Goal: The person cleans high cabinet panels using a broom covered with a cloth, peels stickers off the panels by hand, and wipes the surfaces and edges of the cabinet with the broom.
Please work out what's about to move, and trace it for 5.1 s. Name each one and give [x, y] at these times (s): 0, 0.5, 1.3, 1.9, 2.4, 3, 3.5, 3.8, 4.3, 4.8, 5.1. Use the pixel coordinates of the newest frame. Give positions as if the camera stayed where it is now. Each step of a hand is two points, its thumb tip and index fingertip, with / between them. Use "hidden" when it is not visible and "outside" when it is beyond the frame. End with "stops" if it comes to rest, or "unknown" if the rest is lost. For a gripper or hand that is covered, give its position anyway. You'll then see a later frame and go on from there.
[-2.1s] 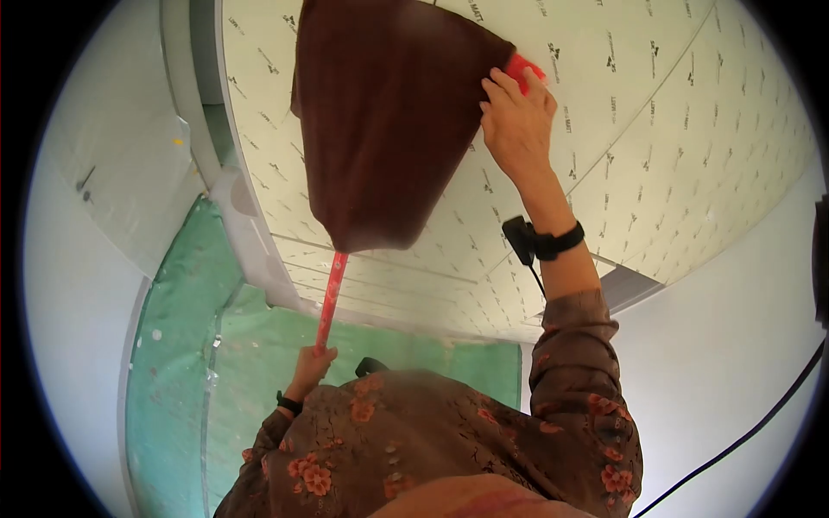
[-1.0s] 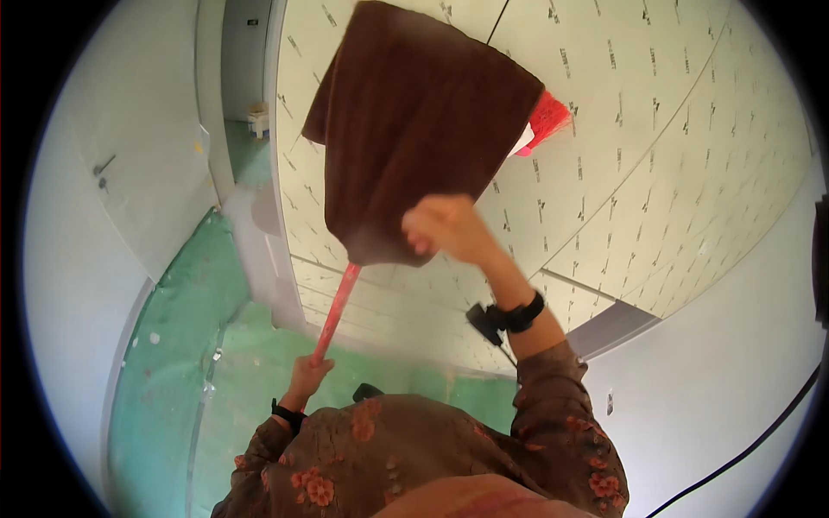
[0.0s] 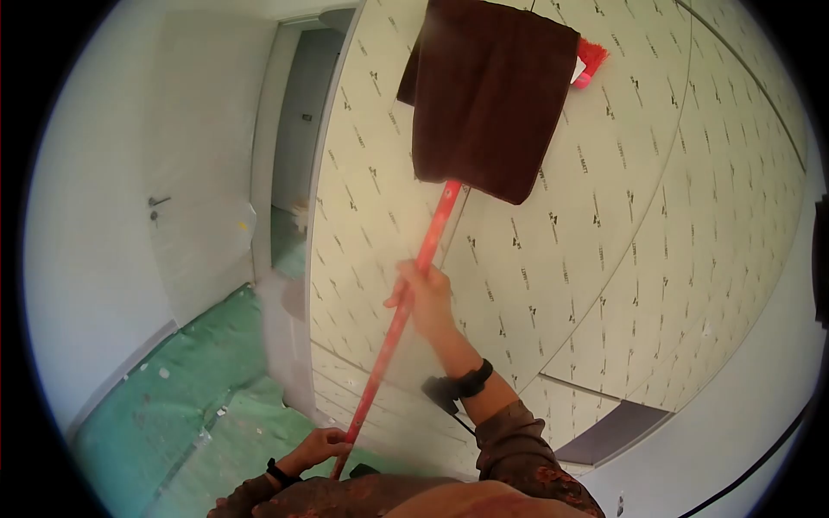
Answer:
red broom: [433, 236] [428, 220] [390, 81] [513, 99] [575, 143] [527, 254] [544, 303] [549, 332] [429, 368] [305, 345] [288, 325]
dark brown cloth: [490, 97] [496, 76] outside outside outside [610, 177] [616, 253] [621, 274] [519, 255] [369, 224] [346, 203]
left hand: [351, 443]/[351, 440] [346, 465]/[345, 470] [324, 330]/[317, 345] [402, 287]/[388, 304] [436, 376]/[423, 387] [389, 441]/[379, 447] [362, 468]/[350, 472] unknown
right hand: [405, 260]/[398, 269] [410, 233]/[402, 242] [367, 94]/[393, 77] [532, 49]/[537, 50] [553, 152]/[558, 145] [509, 277]/[517, 269] [537, 306]/[537, 300] [524, 337]/[520, 329] [392, 386]/[383, 390] [275, 361]/[275, 372] [260, 339]/[260, 343]

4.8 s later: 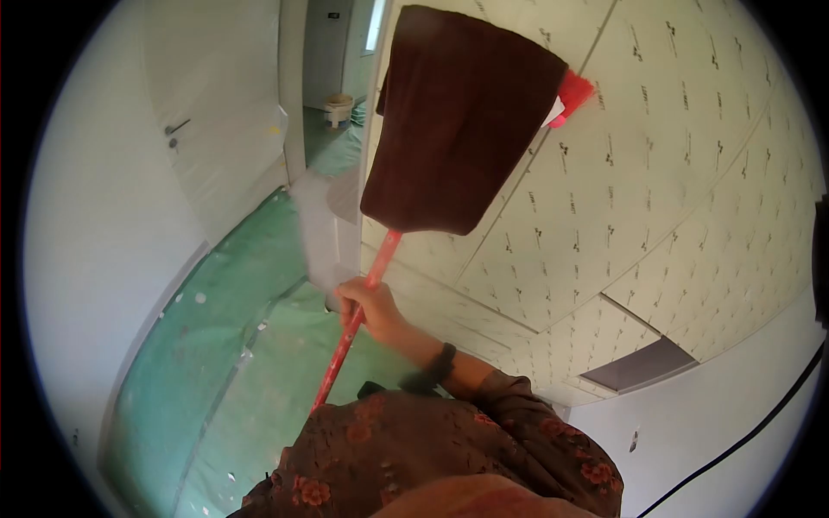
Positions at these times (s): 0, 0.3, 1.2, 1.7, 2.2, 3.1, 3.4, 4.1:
red broom: [381, 262] [360, 239] [414, 309] [486, 253] [461, 336] [537, 328] [524, 341] [514, 379]
dark brown cloth: [460, 119] [434, 93] [487, 155] [580, 90] [544, 196] [623, 249] [606, 262] [619, 299]
right hand: [345, 283]/[344, 296] [326, 261]/[324, 264] [392, 367]/[383, 367] [449, 300]/[436, 296] [411, 380]/[406, 375] [538, 377]/[530, 374] [527, 389]/[520, 387] [489, 407]/[485, 408]

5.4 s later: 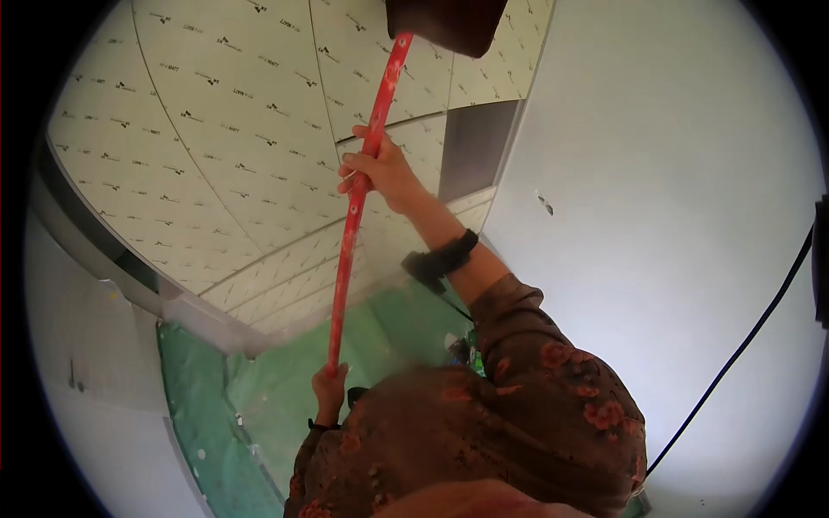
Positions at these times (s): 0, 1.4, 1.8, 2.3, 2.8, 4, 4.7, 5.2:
red broom: [372, 142] [223, 176] [161, 195] [175, 232] [63, 162] [126, 201] [179, 339] [245, 347]
dark brown cloth: [448, 22] [183, 3] hidden [108, 76] hidden hidden [98, 209] [187, 268]
left hand: [343, 363]/[338, 372] [329, 386]/[336, 399] [288, 379]/[297, 396] [305, 425]/[313, 435] [156, 324]/[168, 339] [248, 366]/[255, 376] [299, 461]/[305, 469] [372, 485]/[377, 490]
right hand: [348, 161]/[354, 142] [226, 277]/[221, 255] [182, 285]/[179, 267] [234, 373]/[235, 362] [170, 334]/[168, 321] [99, 137]/[86, 139] [149, 331]/[149, 328] [247, 375]/[247, 373]

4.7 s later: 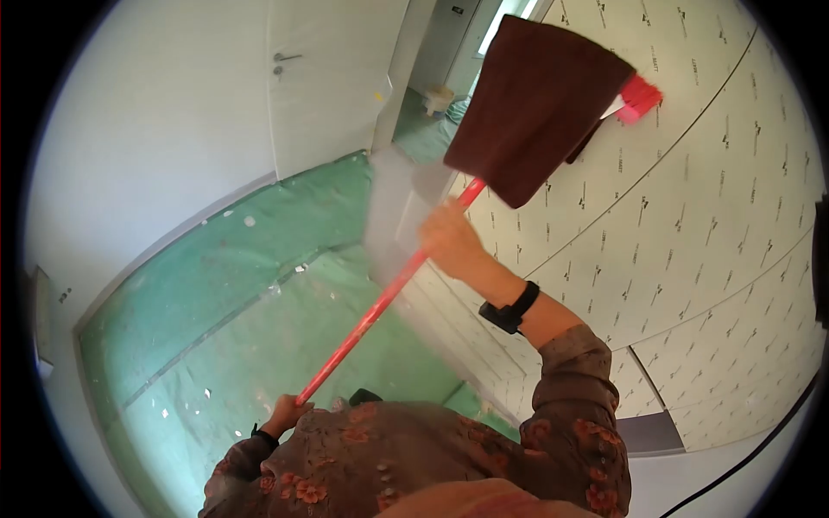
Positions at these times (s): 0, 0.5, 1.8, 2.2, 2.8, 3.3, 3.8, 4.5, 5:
red broom: [417, 259] [412, 313] [406, 330] [409, 342] [344, 324] [329, 276] [313, 271] [266, 218] [326, 194]
dark brown cloth: [534, 106] [473, 221] [465, 243] [465, 256] [391, 223] [368, 189] [388, 179] [368, 164] [404, 156]
left hand: [311, 402]/[302, 405] [298, 456]/[293, 459] [289, 463]/[282, 465] [284, 470]/[280, 471] [259, 475]/[256, 480] [253, 446]/[248, 453] [216, 386]/[210, 392] [131, 281]/[126, 284] [192, 239]/[183, 242]
right hand: [430, 233]/[434, 233] [394, 336]/[395, 336] [397, 353]/[394, 350] [395, 370]/[389, 365] [330, 351]/[329, 350] [319, 298]/[318, 297] [321, 256]/[322, 256] [277, 212]/[277, 210] [341, 197]/[338, 197]

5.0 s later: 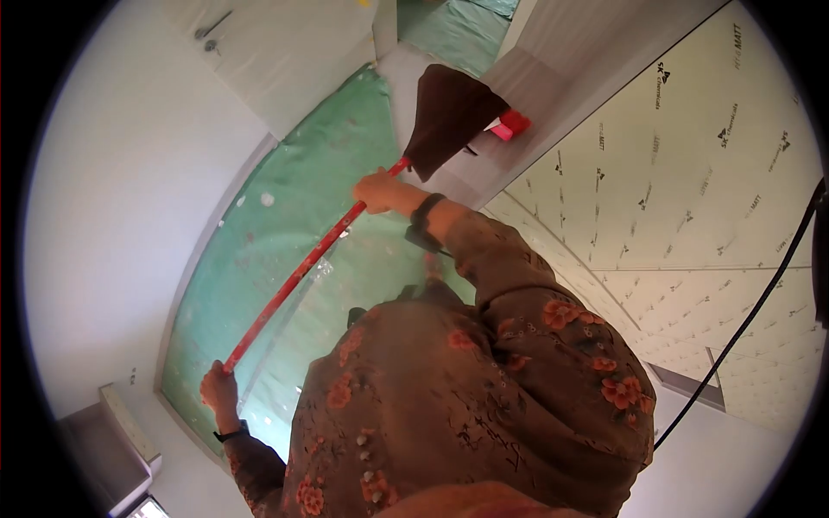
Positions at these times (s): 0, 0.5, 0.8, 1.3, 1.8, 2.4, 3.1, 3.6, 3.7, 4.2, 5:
red broom: [352, 214] [407, 152] [433, 153] [445, 142] [449, 116] [449, 86] outside outside outside [502, 26] [477, 92]
dark brown cloth: [448, 117] [503, 66] [512, 58] [510, 45] [535, 12] outside hidden hidden hidden outside [545, 9]
left hand: [227, 361]/[221, 371] [290, 269]/[284, 279] [350, 271]/[335, 274] [363, 274]/[349, 277] [353, 264]/[338, 265] [351, 270]/[338, 271] [451, 119]/[430, 121] [460, 113]/[445, 114] [448, 127]/[432, 128] [389, 200]/[377, 199] [367, 250]/[356, 248]
right hand: [374, 202]/[369, 202] [426, 136]/[426, 133] [450, 128]/[451, 128] [453, 126]/[456, 126] [464, 98]/[465, 99] [464, 57]/[469, 58] outside outside outside [477, 36]/[509, 27] [440, 119]/[465, 107]

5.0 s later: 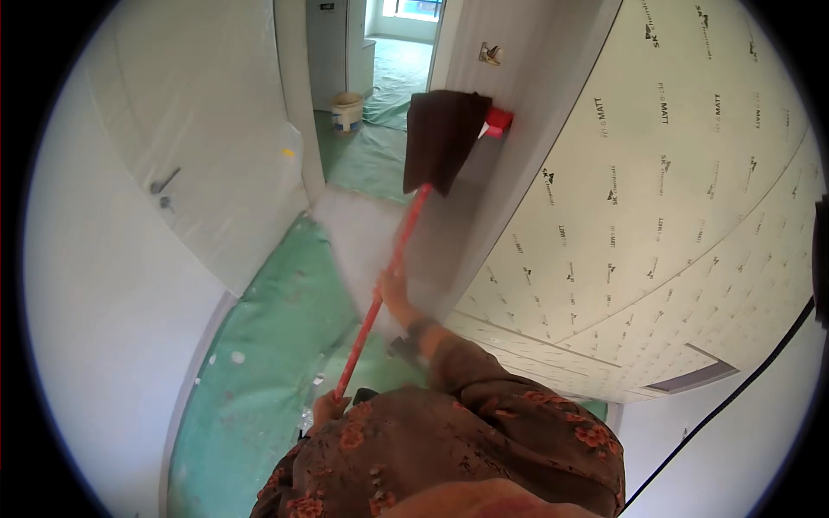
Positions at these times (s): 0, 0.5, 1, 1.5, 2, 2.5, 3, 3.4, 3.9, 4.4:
red broom: [405, 233] [399, 280] [386, 277] [395, 268] [467, 164] [485, 87] [472, 90] [496, 108] [494, 93] [495, 56]
dark brown cloth: [444, 136] [433, 194] [428, 176] [442, 180] [499, 140] [537, 49] [527, 54] [542, 79] [528, 57] [537, 38]
left hand: [349, 395]/[339, 395] [341, 415]/[336, 418] [326, 426]/[321, 430] [328, 404]/[321, 406] [376, 325]/[368, 331] [402, 237]/[394, 237] [383, 210]/[374, 212] [380, 238]/[372, 240] [387, 221]/[376, 223] [411, 154]/[405, 153]
right hand: [381, 267]/[399, 249] [379, 298]/[389, 287] [363, 311]/[363, 308] [354, 301]/[352, 308] [392, 248]/[387, 256] [429, 232]/[430, 216] [557, 182]/[551, 174] [435, 178]/[445, 154] [421, 140]/[426, 141] [469, 108]/[466, 93]

